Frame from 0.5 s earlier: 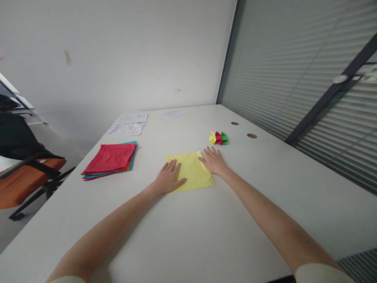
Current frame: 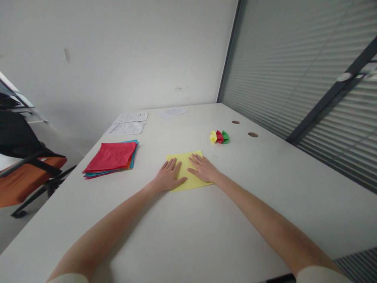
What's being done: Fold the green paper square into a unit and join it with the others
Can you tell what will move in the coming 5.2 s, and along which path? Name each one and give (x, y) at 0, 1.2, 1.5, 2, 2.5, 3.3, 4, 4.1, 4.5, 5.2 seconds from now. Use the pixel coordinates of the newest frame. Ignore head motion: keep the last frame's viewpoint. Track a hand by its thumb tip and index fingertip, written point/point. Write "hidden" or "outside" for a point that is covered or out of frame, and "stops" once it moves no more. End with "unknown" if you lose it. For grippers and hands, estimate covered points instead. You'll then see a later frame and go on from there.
yellow paper square: (190, 171) (187, 167) (185, 171) (192, 156) (192, 168) (195, 174) (195, 174) (195, 174) (193, 171) (193, 162)
left hand: (186, 179)/(180, 163) (185, 182)/(184, 166) (183, 179)/(185, 169) (176, 157)/(177, 155) (179, 169)/(179, 160) (189, 195)/(188, 170) (189, 193)/(188, 171) (188, 193)/(188, 171) (190, 199)/(193, 177) (177, 177)/(181, 167)
right hand: (188, 170)/(189, 158) (208, 162)/(199, 154) (203, 166)/(200, 168) (212, 148)/(212, 150) (205, 161)/(206, 163) (194, 172)/(195, 160) (193, 172)/(193, 161) (201, 168)/(202, 158) (198, 176)/(195, 165) (218, 171)/(204, 164)

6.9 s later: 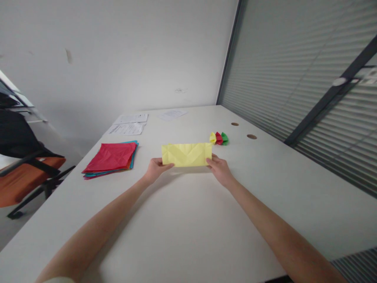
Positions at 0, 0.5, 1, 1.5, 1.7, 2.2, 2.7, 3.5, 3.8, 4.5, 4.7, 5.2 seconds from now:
yellow paper square: (187, 155) (183, 158) (184, 161) (189, 161) (188, 166) (192, 170) (187, 165) (188, 170) (188, 160) (187, 153) (188, 153) (189, 149)
left hand: (174, 165)/(174, 163) (172, 164)/(161, 146) (170, 157)/(172, 157) (175, 163)/(166, 148) (175, 171)/(179, 163) (178, 182)/(187, 180) (178, 174)/(181, 175) (171, 171)/(170, 168) (169, 166)/(166, 165) (167, 161)/(164, 161) (166, 161)/(163, 160) (166, 157)/(161, 156)
right hand: (206, 159)/(203, 160) (201, 164)/(201, 164) (202, 163)/(202, 166) (204, 161)/(206, 166) (193, 178)/(190, 176) (192, 183)/(189, 168) (196, 185)/(192, 170) (206, 177)/(194, 170) (207, 167)/(201, 163) (210, 160)/(209, 161) (210, 160)/(210, 163) (211, 157)/(211, 159)

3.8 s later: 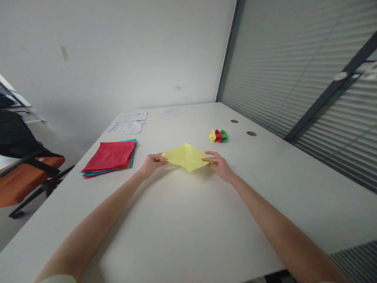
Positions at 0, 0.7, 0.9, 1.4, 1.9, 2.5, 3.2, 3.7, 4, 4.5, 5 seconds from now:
yellow paper square: (188, 157) (187, 150) (187, 151) (188, 146) (172, 152) (183, 152) (192, 145) (190, 146) (189, 147) (191, 147) (187, 150)
left hand: (168, 164)/(166, 163) (166, 159)/(164, 159) (166, 158)/(163, 157) (165, 155)/(160, 153) (175, 159)/(172, 152) (165, 141)/(166, 139) (161, 142)/(160, 135) (164, 144)/(163, 143) (160, 142)/(160, 142) (161, 143)/(159, 145) (170, 148)/(170, 144)
right hand: (207, 164)/(201, 160) (210, 157)/(209, 158) (210, 157)/(210, 160) (211, 154)/(211, 156) (192, 168)/(194, 160) (190, 140)/(192, 143) (203, 131)/(206, 140) (202, 131)/(209, 142) (201, 132)/(208, 142) (202, 132)/(207, 141) (197, 135)/(204, 145)

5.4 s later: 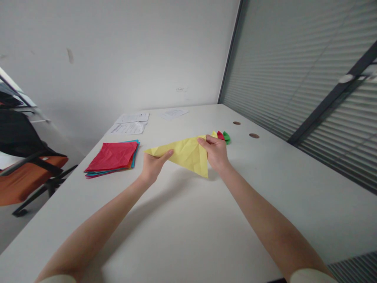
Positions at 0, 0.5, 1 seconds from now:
right hand: (198, 140)/(202, 147) (197, 140)/(198, 142) (201, 137)/(199, 139)

